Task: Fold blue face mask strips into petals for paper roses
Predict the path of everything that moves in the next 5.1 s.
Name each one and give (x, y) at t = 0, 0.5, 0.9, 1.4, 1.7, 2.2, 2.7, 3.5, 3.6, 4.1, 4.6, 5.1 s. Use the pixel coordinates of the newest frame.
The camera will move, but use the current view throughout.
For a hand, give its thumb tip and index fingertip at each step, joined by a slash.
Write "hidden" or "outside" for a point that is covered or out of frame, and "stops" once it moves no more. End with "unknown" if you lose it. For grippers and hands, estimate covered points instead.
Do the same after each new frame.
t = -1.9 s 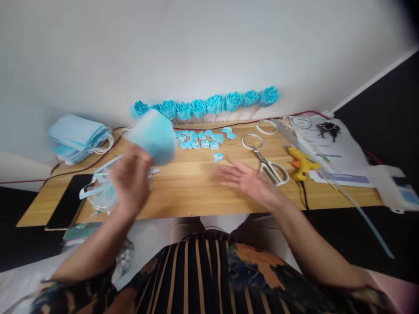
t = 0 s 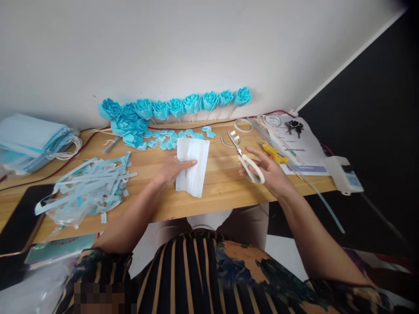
light blue face mask: (192, 166) (193, 170) (194, 172) (194, 171) (193, 172) (192, 172) (193, 172) (191, 174) (192, 174) (189, 175) (188, 178) (188, 179)
white-handled scissors: (246, 162) (235, 170) (237, 171) (234, 176) (230, 174) (229, 174) (231, 173) (232, 173) (232, 173) (230, 175) stops
left hand: (199, 162)/(195, 160) (198, 165)/(195, 164) (198, 168)/(195, 170) stops
right hand: (244, 165)/(243, 150) (240, 181)/(226, 163) (254, 178)/(225, 165) (232, 185)/(221, 171) (226, 183)/(216, 172) (225, 183)/(217, 173) (225, 181)/(216, 172) (226, 178)/(216, 171) (226, 179)/(217, 172) (225, 183)/(216, 175) (222, 185)/(214, 177) (226, 186)/(216, 178)

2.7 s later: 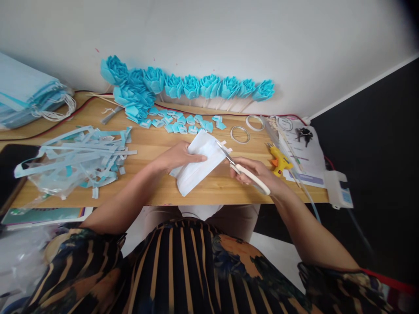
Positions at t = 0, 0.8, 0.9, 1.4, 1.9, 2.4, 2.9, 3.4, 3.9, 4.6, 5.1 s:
light blue face mask: (200, 161) (198, 162) (198, 162) (196, 164) (194, 166) (195, 167) (194, 169) (192, 169) (193, 173) stops
white-handled scissors: (242, 169) (243, 170) (243, 170) (240, 172) (239, 173) (241, 174) (239, 175) (238, 175) (234, 173) stops
right hand: (235, 176)/(224, 165) (236, 174)/(225, 165) (236, 175)/(225, 165) (235, 178)/(224, 168) (233, 180)/(223, 170) (237, 182)/(224, 172) (234, 183)/(222, 173) (233, 184)/(222, 173) (229, 183)/(219, 173) (228, 176)/(216, 167) (228, 178)/(216, 168)

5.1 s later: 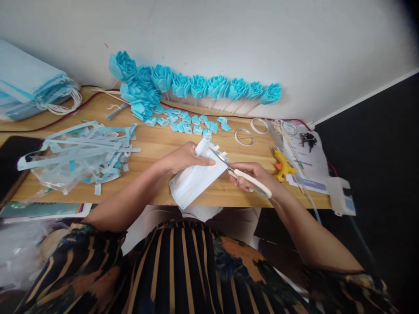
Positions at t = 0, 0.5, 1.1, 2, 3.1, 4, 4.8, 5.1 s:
left hand: (216, 164)/(213, 161) (216, 161)/(212, 161) (216, 160)/(210, 164) (217, 160)/(213, 162) (216, 159)/(210, 164) (216, 157)/(211, 164) (214, 154)/(209, 163) (213, 153)/(209, 161)
right hand: (234, 180)/(221, 169) (232, 178)/(222, 171) (227, 181)/(222, 174) (227, 177)/(221, 174) (225, 178)/(217, 171) (226, 178)/(218, 172) (227, 180)/(222, 173) (231, 179)/(224, 174)

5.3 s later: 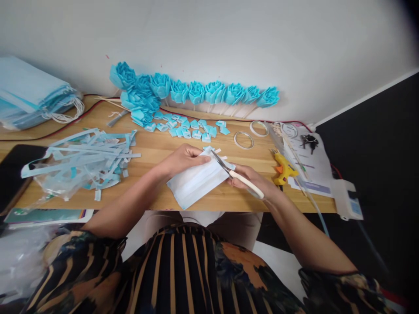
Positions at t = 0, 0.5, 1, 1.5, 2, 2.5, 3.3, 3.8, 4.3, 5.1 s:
light blue face mask: (198, 180) (198, 183) (197, 182) (197, 181) (198, 181) (198, 184) (199, 190) (191, 194) stops
white-handled scissors: (235, 175) (235, 176) (232, 174) (232, 174) (232, 174) (231, 176) (243, 170) (272, 205) (276, 249) (293, 269)
thin mask edge strip: hidden hidden hidden hidden hidden (219, 162) (233, 162) (256, 182) (252, 210) hidden
left hand: (212, 160)/(207, 168) (213, 163)/(207, 172) (214, 162)/(208, 171) (214, 161)/(206, 171) (213, 162)/(207, 171) (216, 162)/(202, 172) (216, 167)/(201, 174) (223, 163)/(224, 149) (255, 221)/(242, 213) (108, 170)/(103, 139)
right hand: (229, 184)/(222, 178) (227, 185)/(226, 181) (222, 185)/(223, 179) (225, 180)/(227, 183) (225, 180)/(228, 186) (224, 182)/(226, 183) (235, 175)/(225, 165) (289, 195)/(247, 188) (304, 246)/(243, 226) (317, 282)/(268, 243)

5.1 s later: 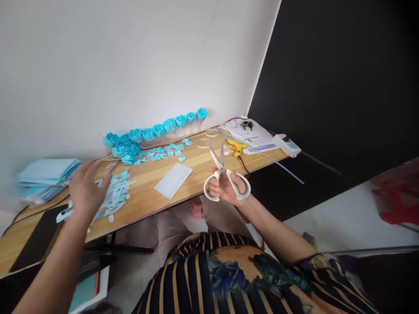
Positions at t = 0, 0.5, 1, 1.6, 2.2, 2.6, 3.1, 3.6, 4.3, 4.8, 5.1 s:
light blue face mask: (174, 181) (174, 181) (174, 181) (178, 183) (175, 159) (175, 156) (174, 150) (177, 158) (163, 147) (149, 143) (143, 148)
white-handled scissors: (224, 174) (215, 170) (211, 166) (207, 152) (202, 153) (204, 159) (203, 156) (203, 156) (208, 162) (208, 152) (210, 151)
right hand: (232, 170)/(213, 172) (220, 165)/(207, 168) (213, 162)/(202, 163) (199, 154)/(199, 153) (196, 156)/(195, 150) (200, 153)/(199, 153) (188, 152)/(191, 155) (186, 147)/(184, 149) (210, 162)/(208, 157) (205, 153)/(205, 149) (209, 151)/(208, 148)

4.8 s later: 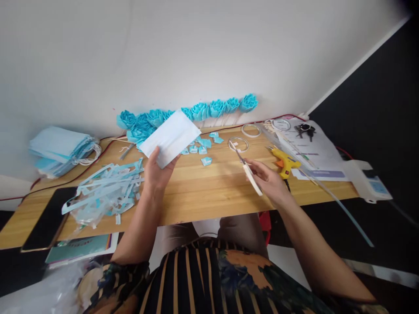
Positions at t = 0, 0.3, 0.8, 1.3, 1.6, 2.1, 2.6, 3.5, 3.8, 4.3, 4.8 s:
light blue face mask: (171, 139) (161, 146) (148, 153) (122, 160) (68, 156) (14, 147) (51, 141) (80, 147) (80, 147) hidden hidden
white-handled scissors: (247, 169) (251, 169) (250, 170) (253, 170) (256, 170) (251, 172) (252, 174) (252, 178) stops
left hand: (163, 146)/(162, 141) (155, 157)/(150, 147) (145, 164)/(137, 153) (124, 172)/(114, 165) (75, 172)/(61, 163) (15, 160)/(11, 151) (59, 151)/(54, 137) (238, 204)/(248, 198) (247, 195)/(255, 195) (254, 190)/(253, 194) (252, 193)/(248, 195)
right hand: (245, 173)/(243, 161) (253, 174)/(249, 163) (251, 175)/(248, 165) (256, 172)/(248, 170) (257, 174)/(251, 170) (250, 178)/(253, 168) unknown

